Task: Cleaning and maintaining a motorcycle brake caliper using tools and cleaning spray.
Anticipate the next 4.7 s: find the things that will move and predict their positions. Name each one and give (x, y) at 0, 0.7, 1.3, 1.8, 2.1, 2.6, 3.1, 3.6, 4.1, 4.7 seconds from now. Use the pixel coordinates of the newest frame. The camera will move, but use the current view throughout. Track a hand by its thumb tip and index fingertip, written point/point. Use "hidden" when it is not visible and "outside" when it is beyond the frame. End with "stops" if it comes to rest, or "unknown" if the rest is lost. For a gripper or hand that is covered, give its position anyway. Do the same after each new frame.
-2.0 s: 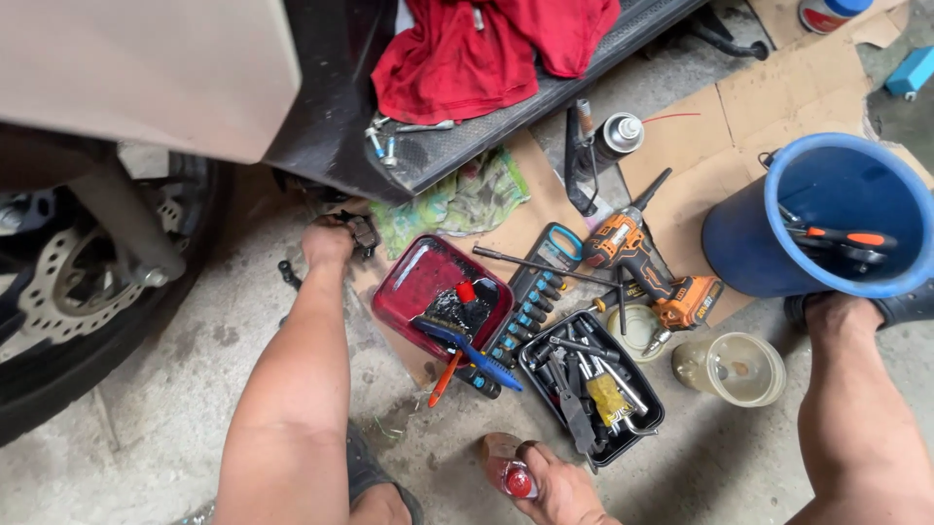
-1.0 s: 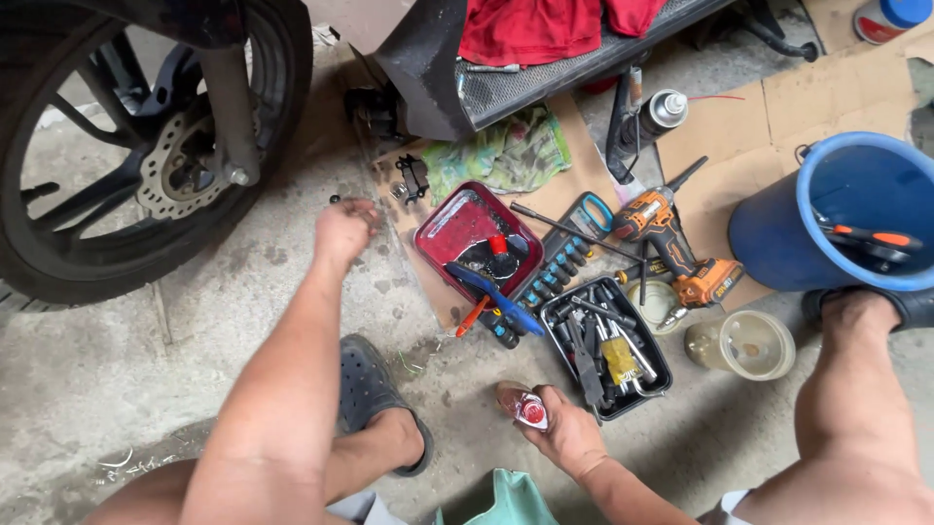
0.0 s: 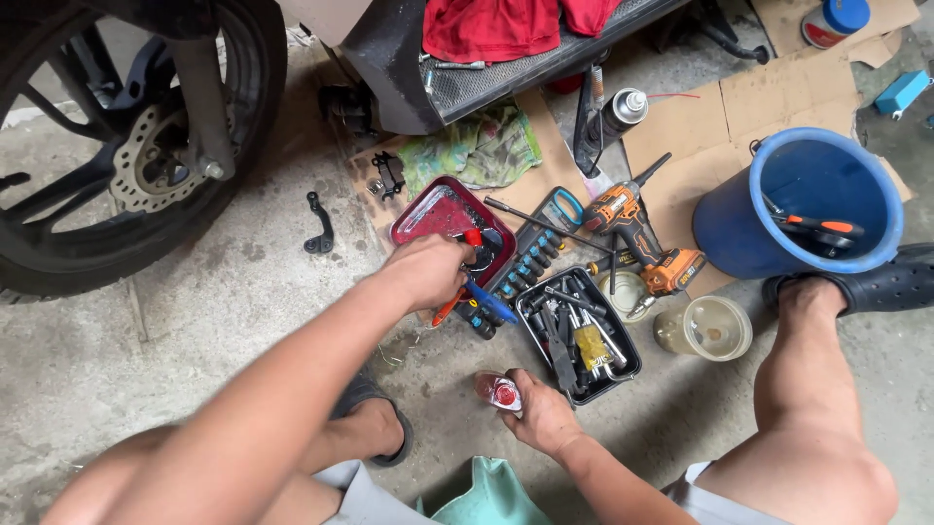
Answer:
clear plastic bottle with red cap: (496, 389) (505, 397) (517, 389) stops
blue-handled wire brush: (486, 299) (486, 299) (486, 299) (486, 299) (478, 281) (540, 300) (538, 297) (512, 272) (528, 263) (493, 214)
silver caliper pin bolt: (460, 64) (460, 64) (460, 64) hidden hidden hidden (463, 267) (465, 256) (463, 228) (482, 245)
left hand: (456, 277)/(466, 262) (448, 289)/(453, 269) (480, 109)/(486, 105) (477, 78)/(472, 75) (485, 198)/(483, 198) (446, 262)/(451, 266) (450, 272)/(450, 267) (448, 262)/(453, 260) (447, 241)/(459, 245) (475, 245)/(485, 249)
right hand: (511, 417)/(511, 380) (515, 420)/(515, 388) (555, 417)/(540, 373) (524, 337)/(531, 323) (499, 307)/(494, 291) (563, 333)/(560, 314) (553, 330)/(550, 304) (525, 321)/(525, 283) (537, 311)/(539, 269) (516, 263)/(508, 229)

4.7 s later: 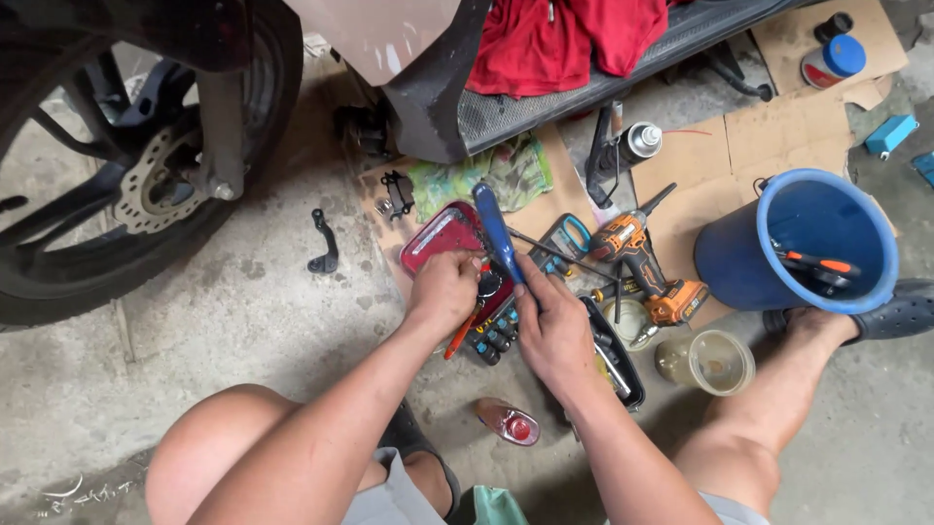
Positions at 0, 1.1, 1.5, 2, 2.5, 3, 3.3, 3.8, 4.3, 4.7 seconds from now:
blue-handled wire brush: (499, 241) (490, 235) (503, 241) (499, 244) (513, 286) (515, 264) (514, 300) (514, 294) (524, 268) (529, 291)
silver caliper pin bolt: (482, 267) (476, 250) (479, 247) (477, 255) (486, 263) (485, 264) (481, 260) (475, 264) (477, 266) (481, 273)
left hand: (475, 267)/(484, 269) (469, 252)/(483, 264) (461, 255)/(479, 251) (459, 258)/(474, 253) (477, 272)/(483, 253) (471, 282)/(483, 260) (464, 282)/(479, 257) (456, 279)/(479, 261) (461, 285)/(478, 257) (467, 285)/(481, 261)
right hand: (521, 290)/(513, 255) (509, 291)/(506, 254) (520, 294)/(517, 258) (514, 293)/(509, 259) (522, 328)/(522, 297) (526, 305)/(527, 270) (526, 345)/(524, 315) (529, 333)/(525, 302) (533, 315)/(534, 282) (537, 330)/(538, 300)

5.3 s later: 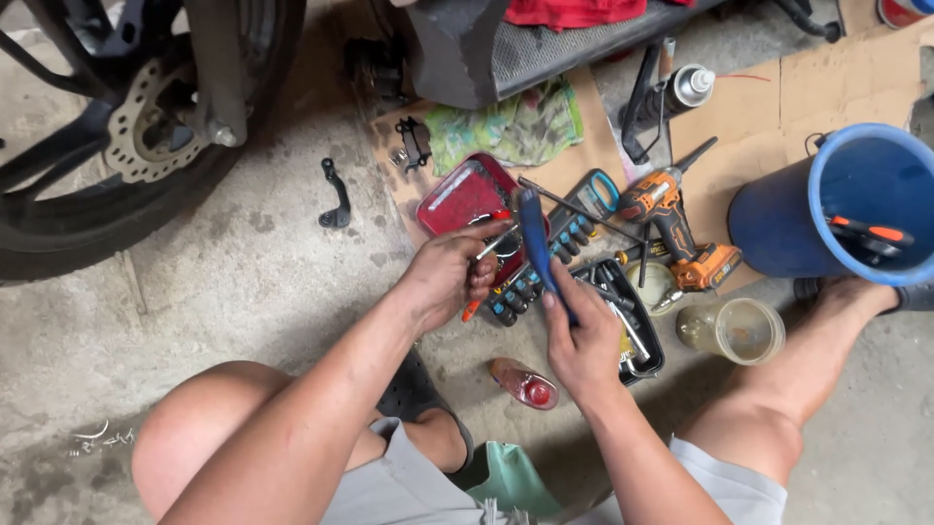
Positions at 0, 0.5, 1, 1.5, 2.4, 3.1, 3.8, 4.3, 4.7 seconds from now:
clear plastic bottle with red cap: (525, 384) (525, 384) (525, 384) (525, 384) (525, 384) (525, 384) (526, 381) (555, 416) (555, 391)
blue-handled wire brush: (537, 248) (530, 221) (514, 217) (506, 229) (523, 238) (514, 241) (530, 279) stops
silver caliper pin bolt: (495, 244) (496, 235) (489, 238) (487, 242) (494, 235) (473, 225) (487, 227) (494, 249) (496, 253)
left hand: (482, 249)/(500, 222) (479, 247)/(497, 218) (480, 245)/(494, 218) (480, 243)/(491, 221) (477, 247)/(499, 223) (457, 239)/(467, 215) (469, 236)/(487, 217) (486, 272)/(491, 244) (494, 281)/(492, 248)
right hand: (547, 296)/(549, 262) (537, 272)/(539, 236) (526, 266)/(526, 231) (524, 274)/(522, 240) (535, 285)/(536, 248) (533, 272)/(532, 248) (526, 404)/(520, 360) (515, 352)/(523, 347) (513, 334)/(521, 327)

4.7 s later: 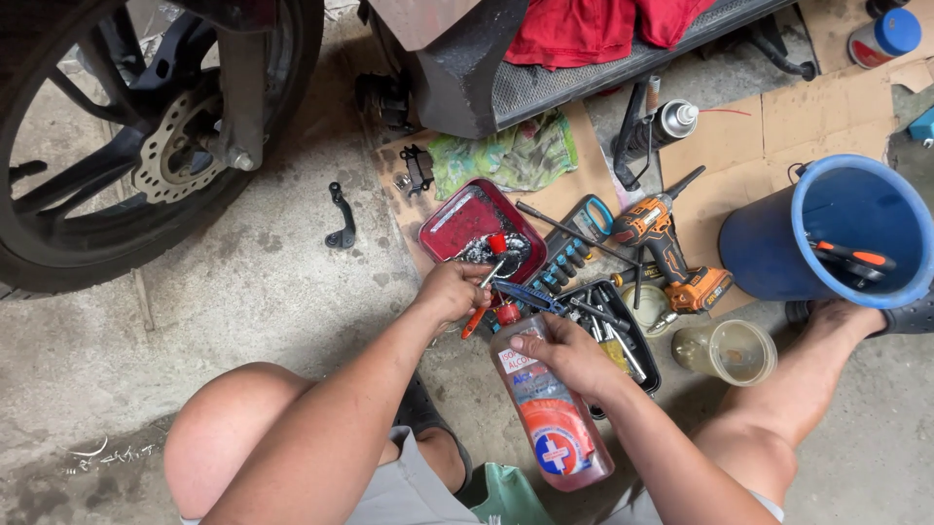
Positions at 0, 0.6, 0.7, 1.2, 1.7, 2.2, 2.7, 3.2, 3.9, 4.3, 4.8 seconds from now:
clear plastic bottle with red cap: (549, 401) (504, 405) stops
blue-handled wire brush: (525, 296) (525, 296) (525, 296) (517, 291) (538, 295) (527, 279) (495, 286) (523, 285) (492, 261) (488, 247) (492, 255)
silver caliper pin bolt: (492, 273) (490, 265) (491, 263) (488, 260) (488, 251) (484, 251) (472, 256) (483, 247) (479, 252) (476, 251) (471, 250)
left hand: (490, 299)/(489, 268) (487, 290)/(491, 260) (484, 285)/(490, 264) (477, 276)/(478, 257) (471, 262)/(477, 249) (472, 265)/(474, 254) (464, 262)/(471, 255) (469, 261)/(473, 248) (469, 255)/(480, 253) (472, 257)/(483, 254) (463, 254)/(475, 248)
right hand: (509, 350)/(516, 344) (521, 431)/(508, 392) (523, 435)/(509, 390) (529, 311)/(539, 276) (542, 338)/(547, 301) (536, 334)/(534, 287) (512, 344)/(501, 297) (530, 336)/(532, 292) (505, 311)/(497, 275) (497, 299)/(491, 262) (503, 311)/(497, 275)

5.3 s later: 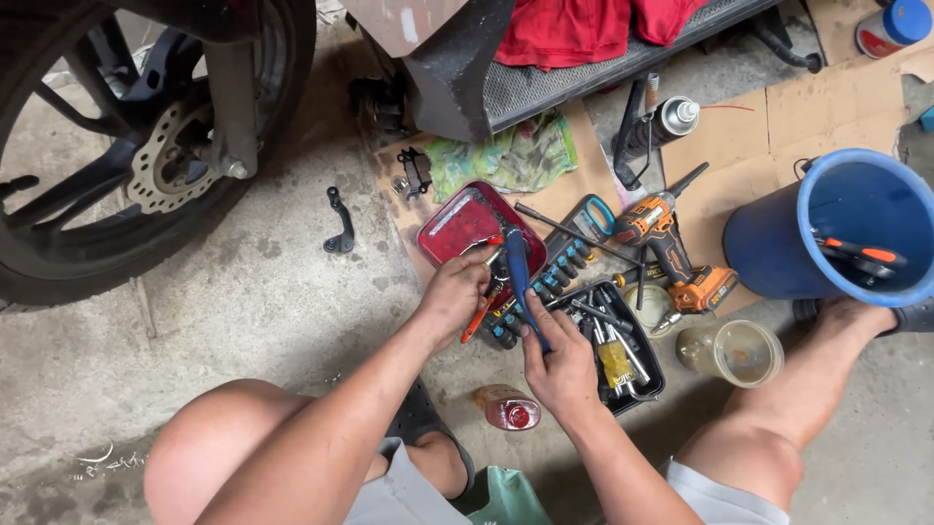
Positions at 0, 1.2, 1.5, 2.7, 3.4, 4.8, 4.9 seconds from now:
blue-handled wire brush: (521, 284) (513, 287) (508, 278) (506, 282) (510, 243) (556, 276) (549, 278)
left hand: (483, 276)/(494, 251) (470, 257)/(487, 258) (471, 256)/(486, 254) (477, 273)/(487, 264) (474, 264)/(482, 259) (465, 255)/(487, 239) (467, 256)/(487, 238)
right hand: (526, 332)/(524, 292) (523, 336)/(519, 303) (518, 326)/(513, 291) (516, 331)/(509, 296) (508, 295)/(507, 254) (551, 321)/(555, 284) (543, 323)/(546, 284)

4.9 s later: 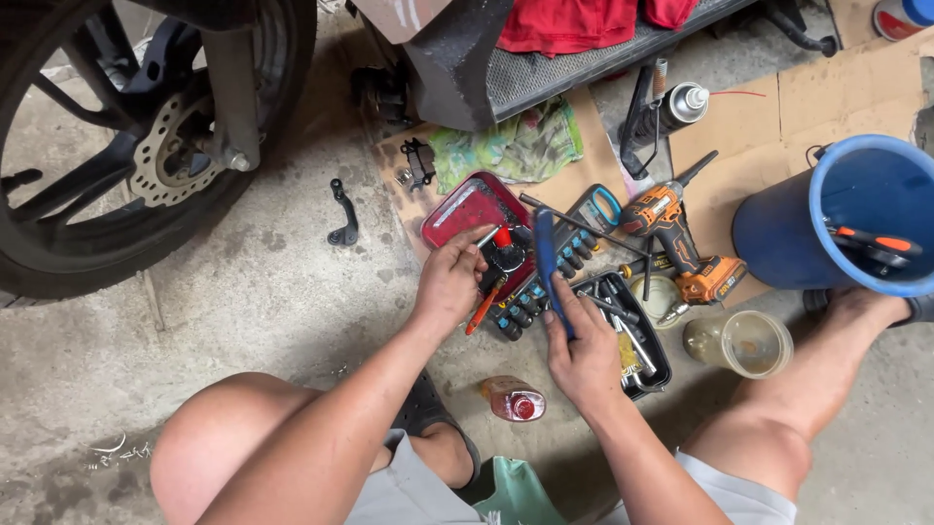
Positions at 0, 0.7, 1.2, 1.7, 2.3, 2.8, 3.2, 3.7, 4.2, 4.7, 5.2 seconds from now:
blue-handled wire brush: (549, 270) (504, 228) (514, 242) (504, 242) (519, 282) (519, 247) (516, 280) (495, 284) (524, 294) (505, 241) (504, 225)
left hand: (470, 250)/(490, 231) (467, 248)/(488, 241) (463, 242)/(486, 238) (463, 242)/(477, 239) (450, 236)/(457, 235) (465, 242)/(488, 231) (471, 260)/(503, 226) (489, 242)/(487, 236) (482, 256)/(483, 237) (481, 263)/(484, 242) (480, 246)/(488, 248)
right hand: (547, 316)/(550, 277) (506, 286)/(502, 246) (516, 298)/(513, 257) (511, 300)/(504, 262) (534, 341)/(527, 306) (522, 279)/(530, 243) (568, 427)/(556, 351) (499, 308)/(515, 288) (556, 326)/(532, 313) (530, 288)/(526, 246) (522, 276)/(521, 234)

